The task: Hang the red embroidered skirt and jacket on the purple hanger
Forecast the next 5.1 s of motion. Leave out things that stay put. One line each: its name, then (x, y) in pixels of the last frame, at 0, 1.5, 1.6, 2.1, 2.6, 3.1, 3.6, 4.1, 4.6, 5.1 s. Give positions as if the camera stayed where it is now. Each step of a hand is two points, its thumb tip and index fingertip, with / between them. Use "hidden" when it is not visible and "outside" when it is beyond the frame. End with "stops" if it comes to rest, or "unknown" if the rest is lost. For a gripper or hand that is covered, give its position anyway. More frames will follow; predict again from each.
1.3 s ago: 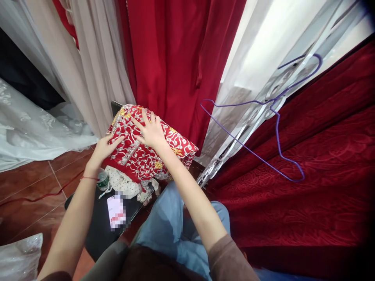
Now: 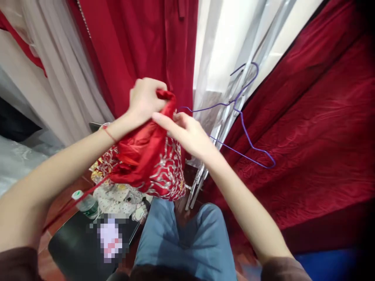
red embroidered skirt: (151, 156) (187, 169) (188, 170) (188, 167) (185, 168) (187, 165) (179, 162) (179, 163) (179, 160) (180, 159)
purple wire hanger: (231, 125) (231, 125) (231, 125) (231, 125) (244, 129) (234, 129) (233, 128) (234, 130) (232, 129) (236, 129)

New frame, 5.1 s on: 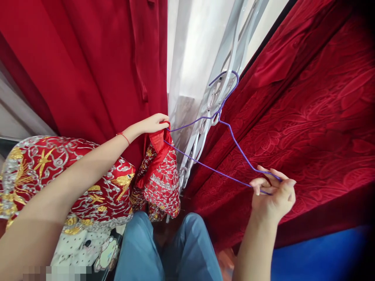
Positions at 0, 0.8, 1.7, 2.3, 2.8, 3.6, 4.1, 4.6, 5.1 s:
red embroidered skirt: (158, 176) (154, 174) (157, 176) (156, 178) (164, 183) (172, 187) (185, 193) (190, 195) (186, 189)
purple wire hanger: (216, 138) (216, 138) (220, 139) (217, 140) (220, 141) (211, 139) (208, 137) (212, 142) (207, 138)
left hand: (170, 126)/(162, 125) (159, 124)/(155, 123) (173, 133)/(172, 134) (173, 133)/(171, 133) (173, 134)/(173, 134) (172, 133)/(171, 132) (169, 131)/(169, 130) stops
right hand: (294, 179)/(269, 172) (290, 182)/(270, 178) (289, 203)/(259, 189) (151, 177)/(151, 169) (198, 211)/(192, 202) (218, 225)/(220, 219) (266, 208)/(261, 208) (292, 214)/(291, 217) (238, 156)/(242, 162)

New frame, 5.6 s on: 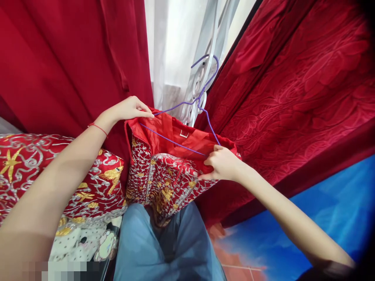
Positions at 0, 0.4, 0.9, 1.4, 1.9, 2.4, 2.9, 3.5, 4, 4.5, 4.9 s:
red embroidered skirt: (170, 173) (170, 173) (172, 170) (173, 170) (173, 166) (173, 164) (171, 167) (173, 166) (171, 167) (174, 165) (174, 164)
purple wire hanger: (193, 127) (193, 127) (194, 121) (195, 119) (200, 116) (200, 115) (199, 114) (200, 115) (199, 113) (200, 115) (197, 115)
left hand: (154, 118)/(154, 117) (154, 118)/(154, 117) (155, 119)/(155, 118) (154, 115)/(155, 115) (150, 109)/(156, 109) (157, 122)/(154, 115) (158, 122)/(151, 117) (161, 119)/(154, 118) (159, 105)/(158, 108) (162, 116)/(163, 118) (165, 124)/(158, 127)
right hand: (199, 179)/(212, 169) (202, 165)/(209, 163) (204, 142)/(199, 135) (177, 131)/(175, 130) (171, 117)/(166, 117) (170, 114)/(166, 115) (170, 116)/(165, 118) (168, 117)/(165, 118) (168, 118)/(165, 120) (167, 117)/(165, 118) (159, 150)/(159, 150)

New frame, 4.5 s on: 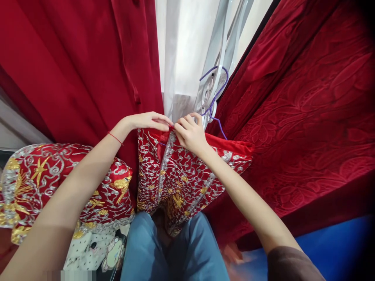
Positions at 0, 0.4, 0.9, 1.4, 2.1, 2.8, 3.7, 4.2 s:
red embroidered skirt: (182, 176) (182, 175) (183, 170) (182, 174) (183, 174) (185, 179) (186, 187) (188, 198)
left hand: (170, 126)/(171, 127) (173, 134)/(166, 137) (173, 134)/(165, 136) (167, 131)/(165, 121) (156, 181)/(157, 177) (161, 190)/(162, 193) (163, 161)/(157, 155) (168, 147)/(165, 145)
right hand: (175, 128)/(173, 128) (167, 159)/(167, 159) (161, 166)/(160, 168) (160, 172)/(159, 172) (155, 180)/(156, 181) (167, 151)/(164, 150) (172, 146)/(168, 145) (173, 157)/(171, 160)

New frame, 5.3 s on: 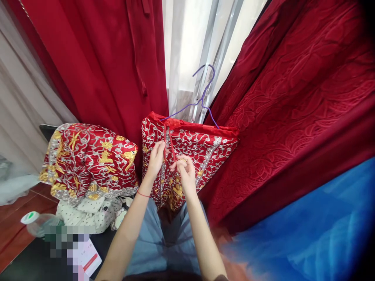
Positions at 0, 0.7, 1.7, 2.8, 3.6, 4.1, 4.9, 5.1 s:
left hand: (164, 142)/(166, 143) (170, 159)/(176, 159) (160, 148)/(161, 147) (164, 149)/(167, 151) (167, 154)/(168, 155) (163, 153)/(163, 153) (161, 133)/(162, 136) (174, 131)/(172, 133)
right hand: (177, 161)/(179, 159) (168, 174)/(166, 175) (164, 134)/(165, 136) (177, 151)/(175, 142) (171, 152)/(169, 152) (186, 150)/(186, 154) (215, 159)/(215, 162) (198, 175)/(201, 179)

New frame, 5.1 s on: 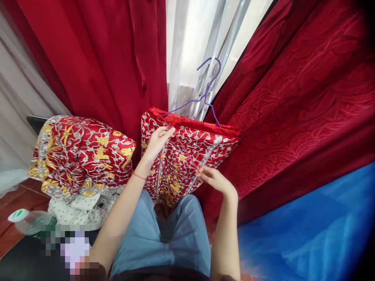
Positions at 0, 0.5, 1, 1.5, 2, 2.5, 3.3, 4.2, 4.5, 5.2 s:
left hand: (175, 128)/(173, 130) (175, 137)/(173, 138) (170, 123)/(165, 130) (156, 125)/(155, 131) (151, 123)/(157, 123) (160, 121)/(162, 124) (170, 131)/(167, 139) (149, 113)/(149, 115) (147, 112)/(147, 114) (167, 122)/(170, 116)
right hand: (198, 174)/(200, 178) (170, 138)/(172, 132) (174, 132)/(177, 138) (183, 128)/(181, 133) (187, 127)/(182, 132) (179, 128)/(170, 130) (168, 132)/(167, 133) (190, 119)/(186, 118) (193, 121)/(188, 120) (209, 129)/(208, 126)

